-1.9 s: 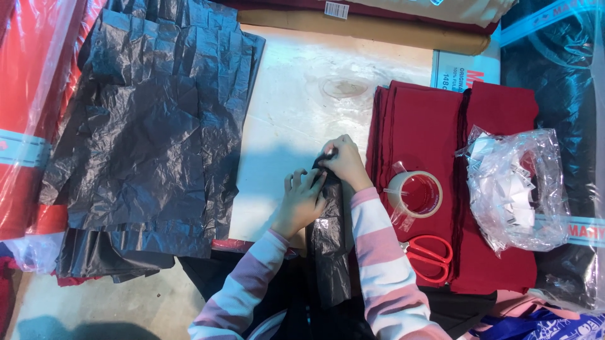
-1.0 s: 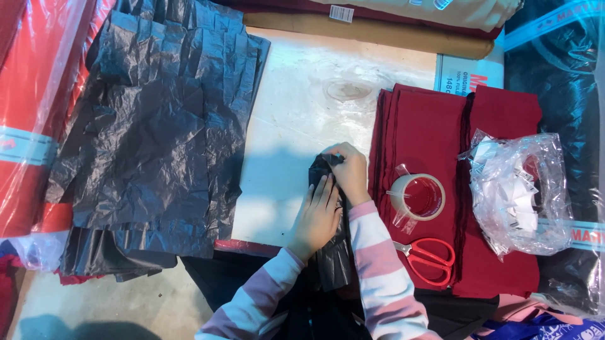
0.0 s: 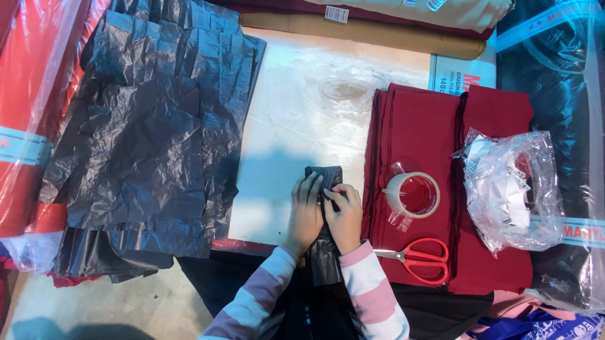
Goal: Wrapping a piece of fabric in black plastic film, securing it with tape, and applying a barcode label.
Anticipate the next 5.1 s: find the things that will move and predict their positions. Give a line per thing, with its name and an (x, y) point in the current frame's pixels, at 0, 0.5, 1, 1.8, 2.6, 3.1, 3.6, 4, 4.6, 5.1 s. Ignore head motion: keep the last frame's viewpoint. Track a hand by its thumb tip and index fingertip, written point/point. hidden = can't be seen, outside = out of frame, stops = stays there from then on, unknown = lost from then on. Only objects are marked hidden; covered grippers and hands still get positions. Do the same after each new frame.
strip of clear tape: (393, 217) (393, 217) (393, 217) (393, 217) (393, 217) (393, 217) (395, 216) (400, 211) (329, 201) (328, 202)
left hand: (319, 196)/(322, 177) (322, 200)/(328, 184) (334, 204)/(328, 182) (319, 192)/(320, 175) (314, 192)/(324, 177) (326, 197)/(323, 175) (328, 197)/(330, 176) (329, 196)/(329, 180) (328, 204)/(328, 185) (328, 203)/(327, 184)
right hand: (330, 196)/(327, 194) (336, 225)/(332, 220) (369, 271)/(368, 270) (336, 210)/(326, 192) (328, 203)/(324, 198) (325, 230)/(323, 223) (408, 205)/(409, 200) (408, 204)/(410, 203) (340, 204)/(337, 196) (337, 205)/(335, 195)

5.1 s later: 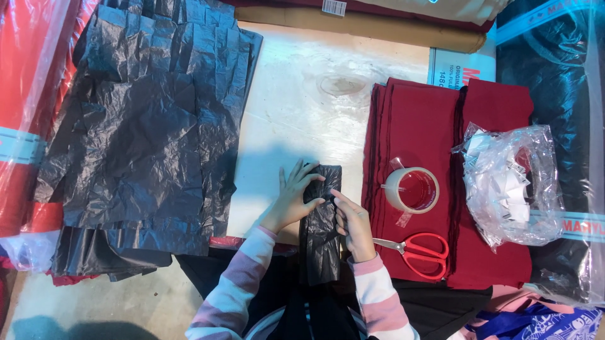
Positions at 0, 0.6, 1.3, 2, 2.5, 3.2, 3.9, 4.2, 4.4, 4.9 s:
black plastic-wrapped fabric package: (320, 225) (320, 225) (318, 225) (318, 224) (319, 224) (319, 224) (283, 160) (326, 184) (329, 193) (332, 204)
left hand: (326, 199)/(325, 180) (326, 199)/(325, 187) (324, 200)/(316, 192) (317, 191)/(320, 189) (310, 184)/(314, 184) (305, 183)/(298, 165) (247, 185)/(220, 179) (308, 229)/(299, 209) (320, 240)/(309, 218) (320, 244)/(320, 229)
right hand: (336, 201)/(333, 190) (335, 203)/(334, 192) (326, 202)/(327, 183) (331, 204)/(329, 186) (337, 205)/(342, 184) (333, 206)/(334, 185) (300, 231)/(290, 229) (318, 199)/(319, 188) (324, 198)/(323, 188) (342, 183)/(340, 176)

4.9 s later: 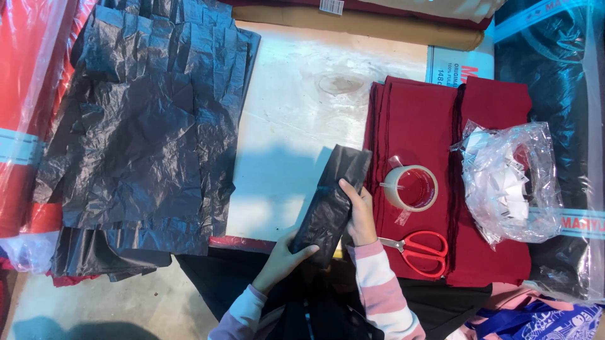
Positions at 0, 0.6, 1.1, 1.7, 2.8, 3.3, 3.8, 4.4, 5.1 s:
black plastic-wrapped fabric package: (331, 204) (321, 220) (313, 221) (321, 200) stops
left hand: (319, 245)/(320, 230) (304, 258)/(304, 247) (298, 257)/(299, 248) (317, 200)/(309, 201) (337, 188)/(331, 167) (337, 190)/(334, 166) (328, 188)/(324, 164) (318, 174)/(305, 139) (317, 160)/(303, 160)
right hand: (341, 183)/(339, 177) (338, 180)/(337, 175) (343, 177)/(337, 165) (323, 187)/(330, 177) (335, 180)/(342, 176) (334, 178)/(338, 176) (328, 179)/(326, 173) (324, 178)/(322, 169) (321, 180)/(321, 169)

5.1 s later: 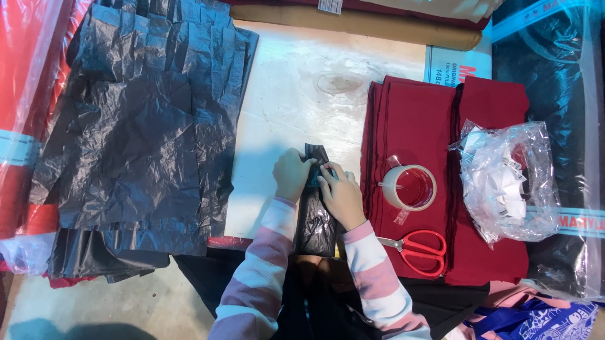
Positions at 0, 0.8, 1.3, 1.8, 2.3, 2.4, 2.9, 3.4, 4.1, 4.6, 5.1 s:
left hand: (315, 159)/(301, 159) (310, 171)/(296, 164) (313, 169)/(308, 170) (310, 178)/(310, 171) (312, 179)/(322, 170) (314, 179)/(323, 172) (310, 175)/(310, 166) (314, 179)/(317, 173) (314, 183)/(322, 180) stops
right hand: (319, 179)/(319, 168) (324, 182)/(319, 171) (312, 157)/(317, 162) (317, 150)/(317, 149) (318, 150)/(318, 146) (317, 147)/(316, 145) (322, 157)/(317, 161) (318, 160)/(323, 164) (320, 161)/(324, 164) (325, 165)/(330, 157) (326, 168)/(328, 152)

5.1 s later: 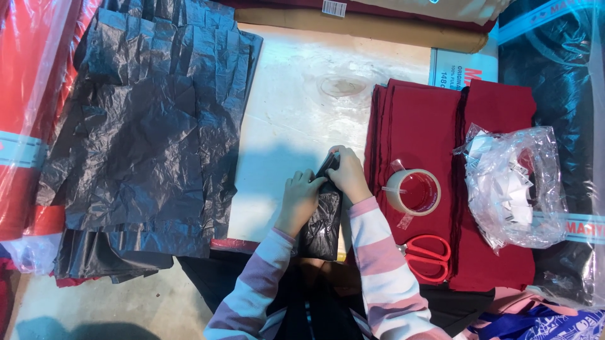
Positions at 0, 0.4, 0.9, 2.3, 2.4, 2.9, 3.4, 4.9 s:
black plastic-wrapped fabric package: (322, 210) (322, 210) (322, 216) (318, 223) stops
strip of clear tape: (397, 164) (397, 164) (397, 164) (397, 164) (397, 164) (397, 164) (397, 164) (328, 193)
left hand: (317, 186)/(324, 182) (315, 189)/(327, 182) (316, 191)/(324, 184) (310, 198)/(316, 188) (310, 199)/(319, 194) (320, 209)/(321, 205) (321, 216)/(321, 202) (320, 220)/(320, 195)
right hand: (329, 171)/(332, 155) (328, 170)/(332, 164) (330, 181)/(329, 176) (329, 218)/(326, 215) (329, 219)/(326, 217) (329, 221)/(325, 218) (384, 205)/(382, 208) (330, 215)/(324, 188)

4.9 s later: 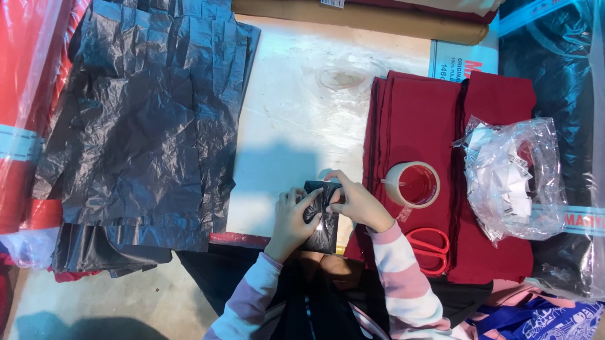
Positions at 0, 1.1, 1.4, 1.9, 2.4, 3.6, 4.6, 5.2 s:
black plastic-wrapped fabric package: (320, 217) (320, 218) (320, 217) (320, 217) (319, 217) (320, 217) (318, 219) (310, 193)
strip of clear tape: (328, 187) (323, 194) (322, 198) hidden hidden hidden hidden hidden
left hand: (320, 215)/(320, 189) (319, 218)/(319, 193) (319, 217)/(319, 192) (317, 209)/(321, 191) (316, 210)/(318, 207) (318, 209)/(318, 204) (315, 204)/(293, 177) (334, 217)/(334, 199)
right hand: (330, 209)/(324, 182) (325, 207)/(319, 183) (323, 208)/(322, 205) (323, 208)/(321, 206) (324, 211)/(329, 198) (335, 209)/(343, 200) (338, 201)/(339, 197) (361, 182)/(331, 182)

